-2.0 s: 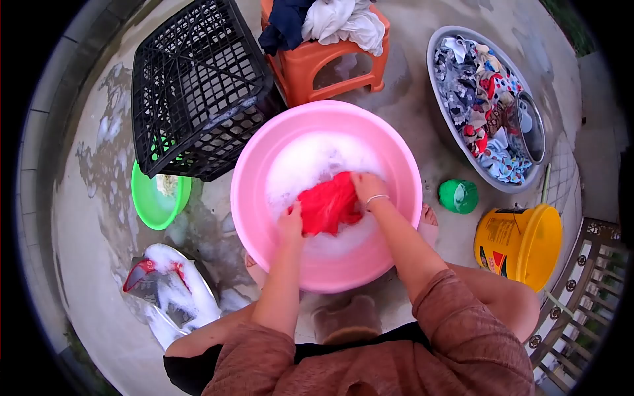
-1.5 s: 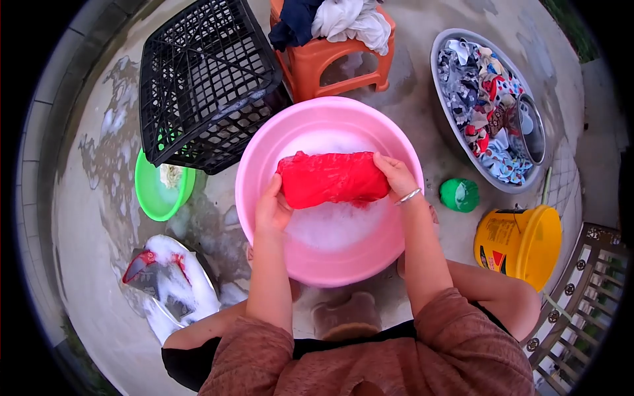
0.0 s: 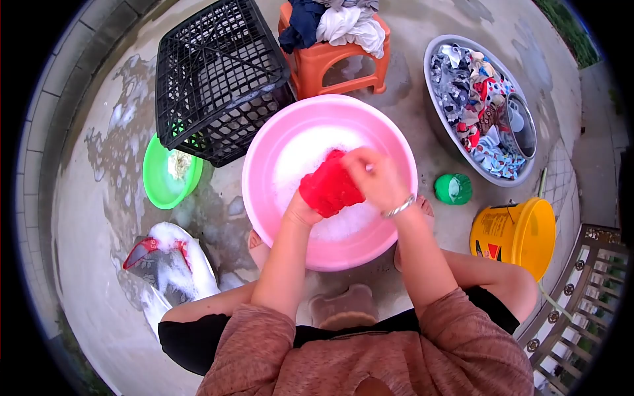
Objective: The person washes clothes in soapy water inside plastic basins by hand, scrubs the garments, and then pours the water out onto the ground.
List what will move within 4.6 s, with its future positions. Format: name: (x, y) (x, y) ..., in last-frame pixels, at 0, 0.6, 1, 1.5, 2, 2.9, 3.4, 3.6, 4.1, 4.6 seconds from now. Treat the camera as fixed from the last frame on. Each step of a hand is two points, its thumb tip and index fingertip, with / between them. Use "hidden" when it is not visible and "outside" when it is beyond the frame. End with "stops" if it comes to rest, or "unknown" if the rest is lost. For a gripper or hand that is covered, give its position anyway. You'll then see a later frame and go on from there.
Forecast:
red garment: (330, 186) (339, 179) (350, 190) (322, 164) (344, 194) (318, 187) (293, 176) (291, 174) (315, 180) (314, 180)
left hand: (330, 168)/(347, 162) (304, 169)/(321, 168) (344, 203)/(354, 196) (308, 155)/(320, 147) (315, 181)/(326, 183) (282, 159)/(306, 161) (261, 158)/(280, 152) (242, 160)/(255, 153) (310, 187)/(306, 188) (302, 169)/(310, 166)
right hand: (350, 164)/(347, 161) (379, 153)/(376, 144) (371, 150)/(365, 145) (329, 184)/(336, 161) (349, 161)/(328, 173) (344, 174)/(341, 177) (313, 187)/(309, 181) (349, 155)/(342, 152) (328, 184)/(334, 173) (328, 165)/(325, 173)

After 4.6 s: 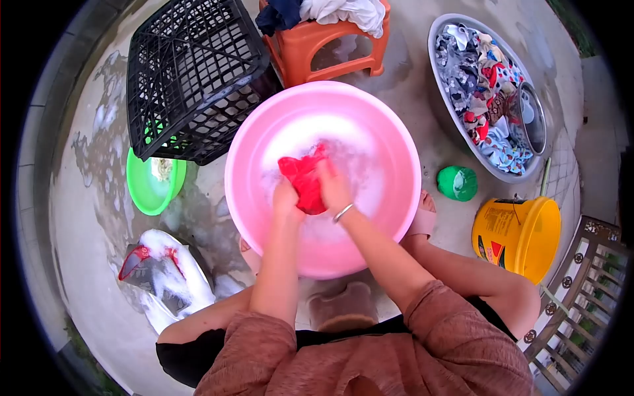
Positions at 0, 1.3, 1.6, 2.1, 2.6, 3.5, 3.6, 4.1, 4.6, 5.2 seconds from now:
red garment: (305, 179) (329, 190) (300, 198) (313, 181) (319, 196) (335, 180) (334, 176) (315, 187) (317, 180) (315, 177)
left hand: (291, 168)/(300, 164) (308, 194)/(313, 196) (294, 180)/(305, 177) (285, 186)/(275, 184) (279, 188)/(306, 178) (321, 183)/(321, 181) (301, 178)/(301, 170) (293, 192)/(298, 198) (290, 179)/(288, 178) (160, 196)/(166, 191)
right hand: (320, 163)/(317, 170) (354, 158)/(360, 148) (284, 219)/(291, 214) (328, 203)/(329, 175) (306, 192)/(297, 173) (317, 166)/(318, 165) (332, 153)/(330, 151) (339, 193)/(348, 186) (320, 181)/(332, 179) (306, 191)/(311, 189)

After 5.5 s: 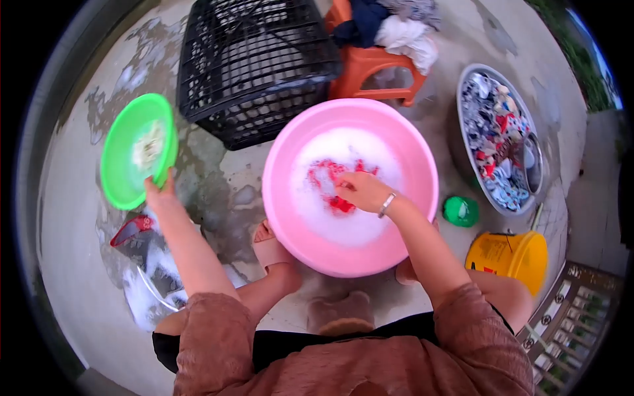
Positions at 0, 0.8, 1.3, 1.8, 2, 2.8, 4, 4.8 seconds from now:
red garment: (339, 188) (339, 188) (339, 188) (339, 188) (339, 188) (328, 187) (333, 203) (336, 195)
green plastic basin with white cloth: (140, 150) (532, 128) (562, 333) (461, 375) (455, 364) hidden hidden hidden
left hand: (147, 177)/(151, 172) (479, 178)/(469, 145) (405, 181)/(405, 184) (330, 202)/(330, 203) (328, 203)/(326, 202) (325, 188)/(333, 201) (330, 180)/(341, 181) (339, 182)/(347, 179)
right hand: (340, 192)/(341, 190) (550, 195)/(530, 179) (528, 339)/(530, 333) (452, 364)/(450, 362) (511, 320)/(510, 316) (339, 192)/(340, 180) (336, 212)/(337, 215) (337, 203)/(340, 195)

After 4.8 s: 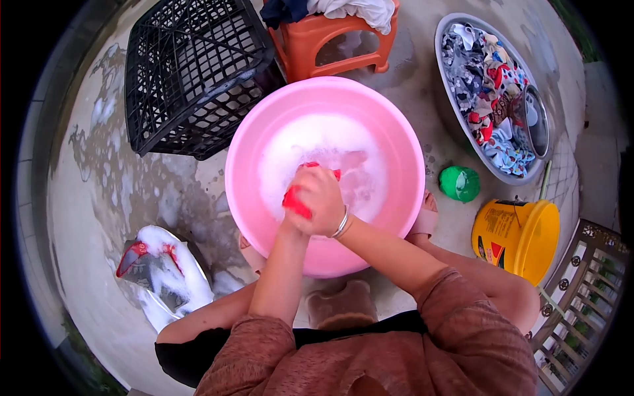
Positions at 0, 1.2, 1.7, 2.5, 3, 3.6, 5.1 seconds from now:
red garment: (301, 194) (329, 194) (327, 195) (336, 220) (327, 206) (352, 219) (325, 205)
left hand: (305, 178)/(315, 172) (292, 169)/(309, 171) (271, 190)/(280, 172) (255, 205)/(278, 193) (223, 207)/(226, 187) (279, 212)/(287, 205) (238, 201)/(233, 178)
right hand: (294, 210)/(294, 201) (360, 199)/(348, 190) (385, 212)/(366, 191) (407, 239)/(399, 192) (420, 203)/(417, 175) (415, 232)/(402, 195) (407, 209)/(409, 202)

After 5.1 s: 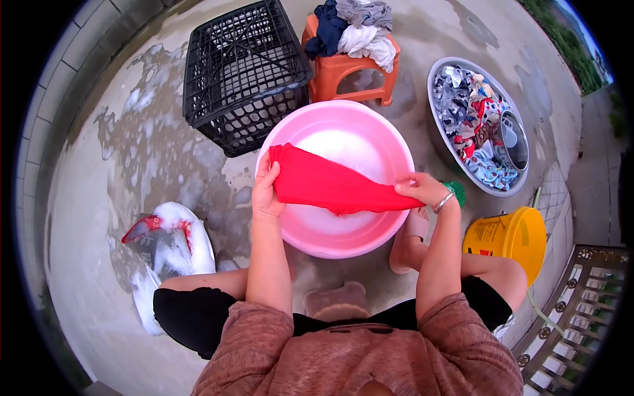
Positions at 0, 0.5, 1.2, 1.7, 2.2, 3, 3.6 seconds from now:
red garment: (337, 184) (346, 180) (312, 170) (325, 198) (313, 170) (315, 178) (327, 200)
left hand: (277, 162)/(275, 147) (316, 195)/(321, 187) (309, 165)/(317, 166) (309, 187)/(320, 197) (309, 173)/(313, 167) (314, 176)/(316, 177) (308, 186)/(311, 188)
right hand: (399, 187)/(401, 186) (397, 170)/(396, 171) (313, 175)/(320, 185) (327, 185)/(333, 176) (317, 169)/(316, 175) (324, 169)/(326, 177) (327, 184)/(329, 184)

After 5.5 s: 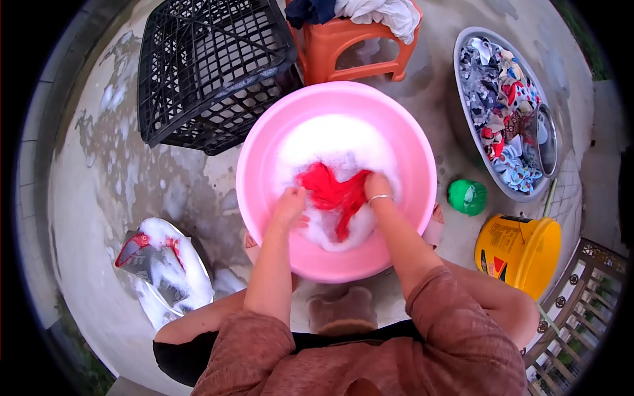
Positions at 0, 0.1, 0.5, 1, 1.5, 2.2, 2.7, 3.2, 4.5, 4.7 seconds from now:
red garment: (335, 194) (326, 193) (329, 193) (308, 195) (333, 182) (313, 221) (334, 183) (324, 193) (313, 200) (323, 209)
left hand: (306, 187)/(299, 189) (314, 194)/(316, 203) (326, 178)/(332, 175) (298, 178)/(316, 174) (308, 193)/(313, 195) (305, 184)/(322, 176) (307, 179)/(308, 184) (303, 186)/(308, 194) (301, 185)/(322, 172) (310, 185)/(331, 177)
right hand: (361, 179)/(360, 177) (337, 188)/(340, 185) (335, 165)/(340, 174) (294, 208)/(301, 199) (346, 173)/(353, 162) (313, 244)/(311, 226) (359, 158)/(358, 164) (330, 189)/(337, 180) (327, 214)/(315, 191) (325, 235)/(315, 216)

